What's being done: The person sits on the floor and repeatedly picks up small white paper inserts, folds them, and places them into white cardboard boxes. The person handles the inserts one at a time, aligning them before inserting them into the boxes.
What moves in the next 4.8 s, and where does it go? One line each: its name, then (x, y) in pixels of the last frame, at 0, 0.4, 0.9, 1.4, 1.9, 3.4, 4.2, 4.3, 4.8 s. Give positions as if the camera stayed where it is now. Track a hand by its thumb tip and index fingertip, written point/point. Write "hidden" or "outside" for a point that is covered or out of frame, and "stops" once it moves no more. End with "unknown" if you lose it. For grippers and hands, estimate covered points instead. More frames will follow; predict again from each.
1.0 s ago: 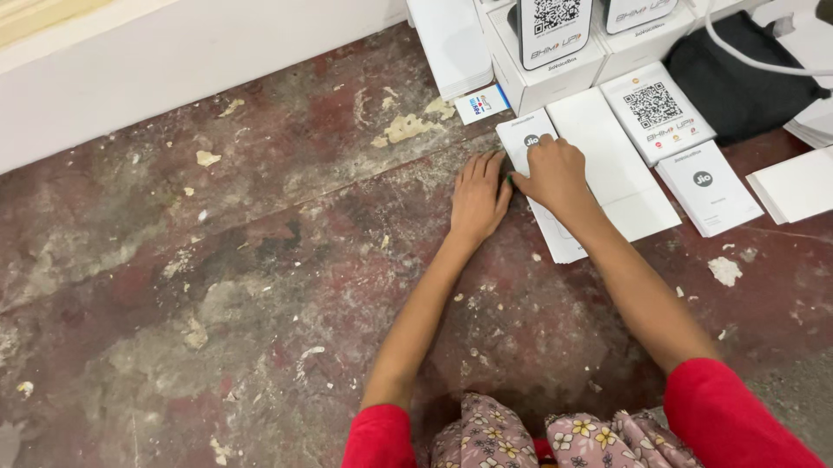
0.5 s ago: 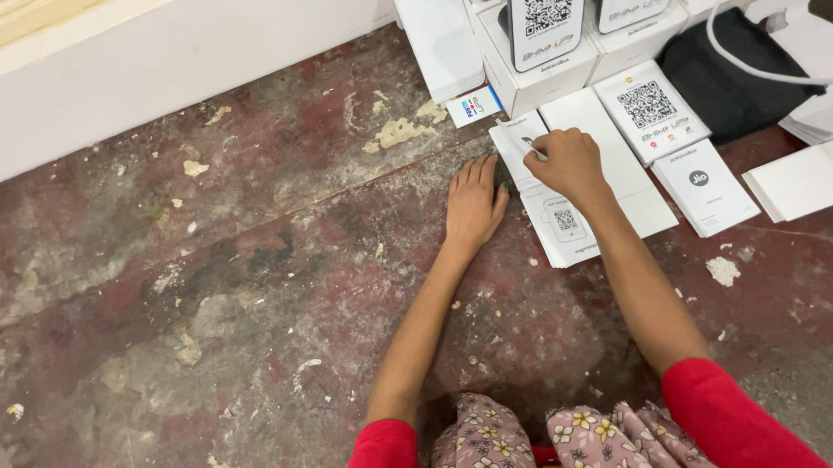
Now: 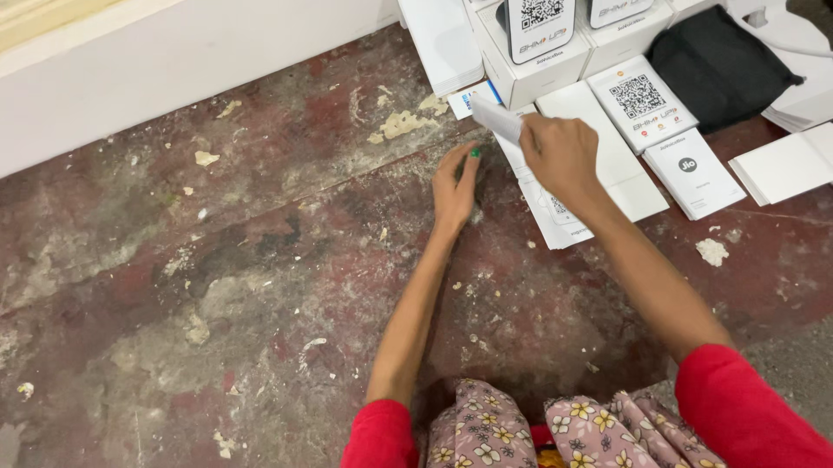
white Jio paper insert: (500, 121) (416, 182) (414, 184) (415, 189) (430, 179) (697, 161) (700, 166) stops
left hand: (473, 159)/(474, 142) (413, 192)/(421, 187) (395, 202)/(396, 184) (400, 205)/(394, 180) (410, 193)/(409, 186) (656, 177)/(647, 121) (646, 182)/(640, 138) (646, 181)/(640, 136) (509, 155)/(507, 124)
right hand: (522, 133)/(525, 136) (432, 213)/(429, 188) (429, 191)/(424, 185) (433, 195)/(428, 182) (450, 185)/(448, 164) (727, 170)/(735, 160) (696, 189)/(721, 166) (694, 183)/(725, 159) (530, 159)/(543, 139)

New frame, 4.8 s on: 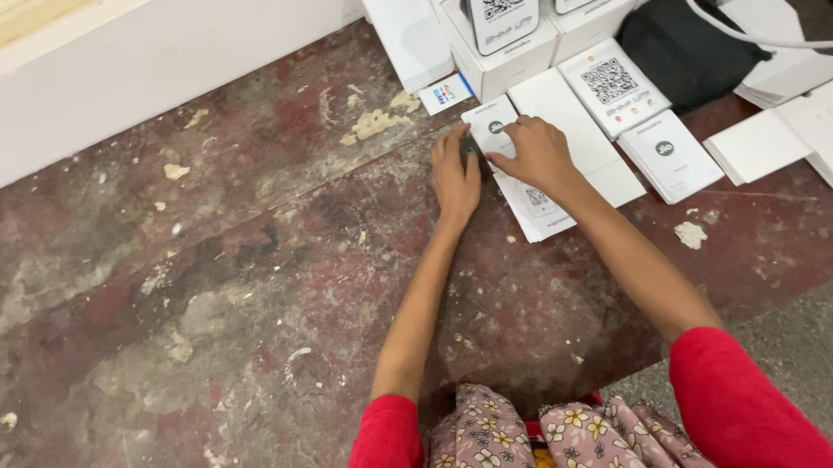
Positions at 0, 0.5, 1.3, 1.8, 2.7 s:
white Jio paper insert: (498, 131) (495, 132) (492, 133) (484, 121) (651, 134)
left hand: (473, 155)/(469, 124) (452, 168)/(443, 147) (450, 165)/(441, 146) (451, 142)/(456, 139) (633, 145)/(622, 150)
right hand: (496, 158)/(507, 137) (480, 165)/(485, 151) (481, 162)/(485, 151) (482, 149)/(492, 140) (687, 123)/(688, 114)

